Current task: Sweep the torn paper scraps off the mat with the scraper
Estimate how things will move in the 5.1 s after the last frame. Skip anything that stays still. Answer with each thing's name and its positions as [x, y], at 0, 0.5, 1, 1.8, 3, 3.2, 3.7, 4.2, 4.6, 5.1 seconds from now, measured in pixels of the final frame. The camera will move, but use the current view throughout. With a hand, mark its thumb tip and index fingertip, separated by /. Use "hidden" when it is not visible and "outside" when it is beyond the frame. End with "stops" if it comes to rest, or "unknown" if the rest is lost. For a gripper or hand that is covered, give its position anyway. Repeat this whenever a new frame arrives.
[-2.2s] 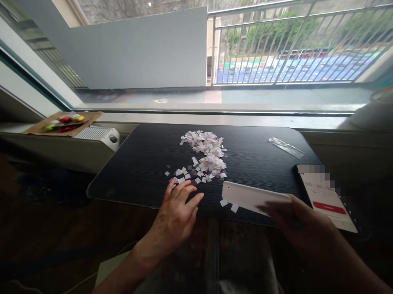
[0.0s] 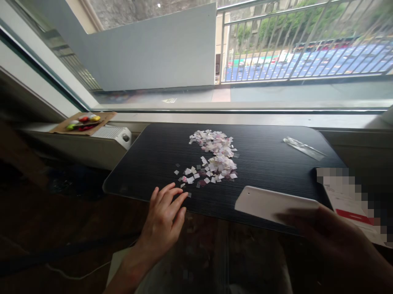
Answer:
white plastic scraper: [276, 207] [227, 193] [222, 183] [227, 204] [187, 164] [209, 168] [227, 183] [242, 189] [250, 188] [246, 189]
pile of torn paper scraps: [216, 155] [216, 155] [214, 152] [214, 155] [213, 148] [212, 148] [212, 151] stops
left hand: [179, 207]/[188, 196] [166, 209]/[176, 198] [167, 210]/[177, 197] [168, 209]/[177, 197] [164, 213]/[173, 199] [163, 213]/[172, 199] [169, 212]/[179, 199] [186, 209]/[196, 197] [203, 209]/[214, 198] [206, 210]/[216, 197]
right hand: [283, 216]/[280, 212] [236, 199]/[233, 191] [228, 193]/[227, 189] [239, 209]/[236, 203] [202, 171]/[200, 172] [214, 176]/[211, 172] [235, 190]/[229, 185] [252, 199]/[247, 192] [256, 198]/[253, 190] [256, 199]/[254, 193]

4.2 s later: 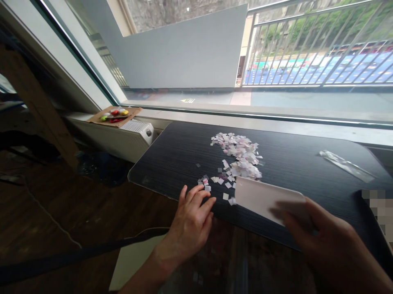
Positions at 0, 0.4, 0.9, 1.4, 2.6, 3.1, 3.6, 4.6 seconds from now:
white plastic scraper: [270, 201] [281, 201] [276, 201] [279, 204] [277, 207] [258, 194] [250, 189] [278, 200]
left hand: [207, 211]/[217, 201] [223, 214]/[236, 204] [226, 215]/[237, 203] [223, 216]/[235, 206] [216, 218]/[223, 207] [198, 209]/[204, 199] [196, 209]/[202, 198] [223, 209]/[229, 198]
right hand: [283, 213]/[276, 205] [289, 213]/[284, 204] [289, 214]/[285, 207] [290, 217]/[285, 211] [289, 220]/[280, 213] [267, 206]/[261, 201] [263, 202]/[258, 196] [285, 210]/[284, 204]

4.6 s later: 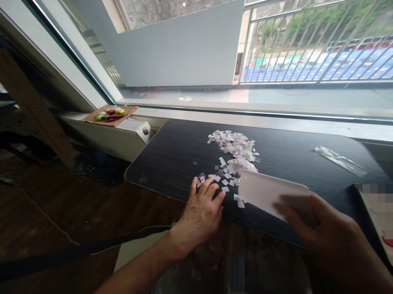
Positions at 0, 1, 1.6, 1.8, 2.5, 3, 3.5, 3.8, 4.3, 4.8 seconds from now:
white plastic scraper: [273, 195] [310, 215] [325, 214] [328, 215] [320, 215] [325, 232] [318, 224] [314, 225] [334, 242] [321, 241]
left hand: [220, 205]/[226, 194] [199, 206]/[206, 194] [199, 208]/[205, 196] [200, 209]/[206, 196] [196, 208]/[202, 195] stops
right hand: [280, 205]/[279, 199] [325, 228]/[318, 222] [338, 230]/[335, 224] [337, 228]/[333, 223] [339, 229]/[336, 225] [345, 244]/[339, 241] [335, 234]/[328, 232] [336, 237]/[327, 232] [356, 253]/[348, 246] [345, 255]/[334, 248]

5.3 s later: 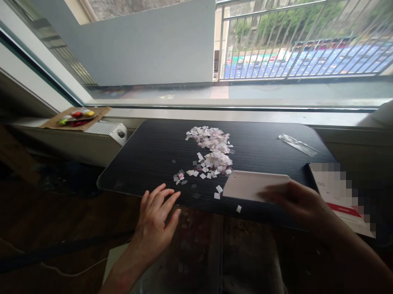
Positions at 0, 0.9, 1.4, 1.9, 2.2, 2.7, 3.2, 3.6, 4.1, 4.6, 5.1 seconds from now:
white plastic scraper: [257, 186] [266, 197] [255, 197] [217, 182] [208, 177] [218, 191] [214, 193] [214, 194] [215, 189] [210, 188] [213, 195]
left hand: [173, 209]/[179, 195] [171, 208]/[177, 194] [172, 209]/[180, 196] [163, 212]/[172, 198] stops
right hand: [263, 190]/[260, 188] [278, 205]/[276, 203] [259, 205]/[256, 201] [226, 189]/[223, 187] [218, 184]/[215, 181] [225, 197]/[223, 192] [219, 200]/[218, 195] [220, 202]/[220, 197] [221, 198]/[219, 193] [217, 194]/[215, 190] [219, 201]/[217, 197]

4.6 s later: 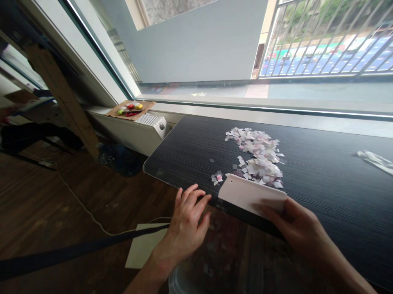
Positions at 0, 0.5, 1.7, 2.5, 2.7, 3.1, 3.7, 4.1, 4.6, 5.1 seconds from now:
white plastic scraper: [252, 197] [258, 206] [261, 193] [253, 178] [243, 175] [237, 175] [273, 190] [288, 199] [305, 202] [304, 205]
pile of torn paper scraps: [259, 156] [258, 157] [258, 154] [256, 148] [256, 148] [255, 149] [258, 150] stops
left hand: [203, 211]/[211, 198] [203, 211]/[212, 198] [209, 198]/[215, 186] [205, 198]/[211, 187] [204, 199]/[210, 187] [203, 200]/[209, 189] [213, 202]/[219, 190] [228, 208]/[235, 195] [238, 212]/[245, 200] [245, 210]/[254, 198]
right hand: [262, 207]/[258, 201] [267, 216]/[262, 209] [275, 204]/[269, 199] [264, 188]/[259, 181] [262, 186]/[255, 181] [257, 186]/[250, 183] [284, 203]/[277, 197] [296, 211]/[295, 208] [315, 213]/[312, 208] [312, 217]/[311, 210]

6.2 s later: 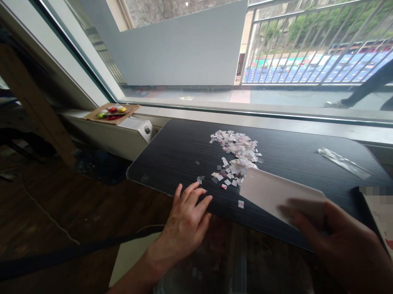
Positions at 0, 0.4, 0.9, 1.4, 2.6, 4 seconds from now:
white plastic scraper: [281, 200] [302, 214] [336, 229] [337, 232] [321, 231] [207, 173]
left hand: [205, 212]/[213, 199] [188, 206]/[195, 195] [192, 205]/[198, 194] [193, 205]/[200, 194] [194, 207]/[200, 196] [183, 209]/[189, 197]
right hand: [280, 208]/[279, 201] [300, 223]/[295, 215] [349, 246]/[349, 243] [346, 244]/[341, 238] [331, 243]/[327, 238] [218, 177]/[216, 179]

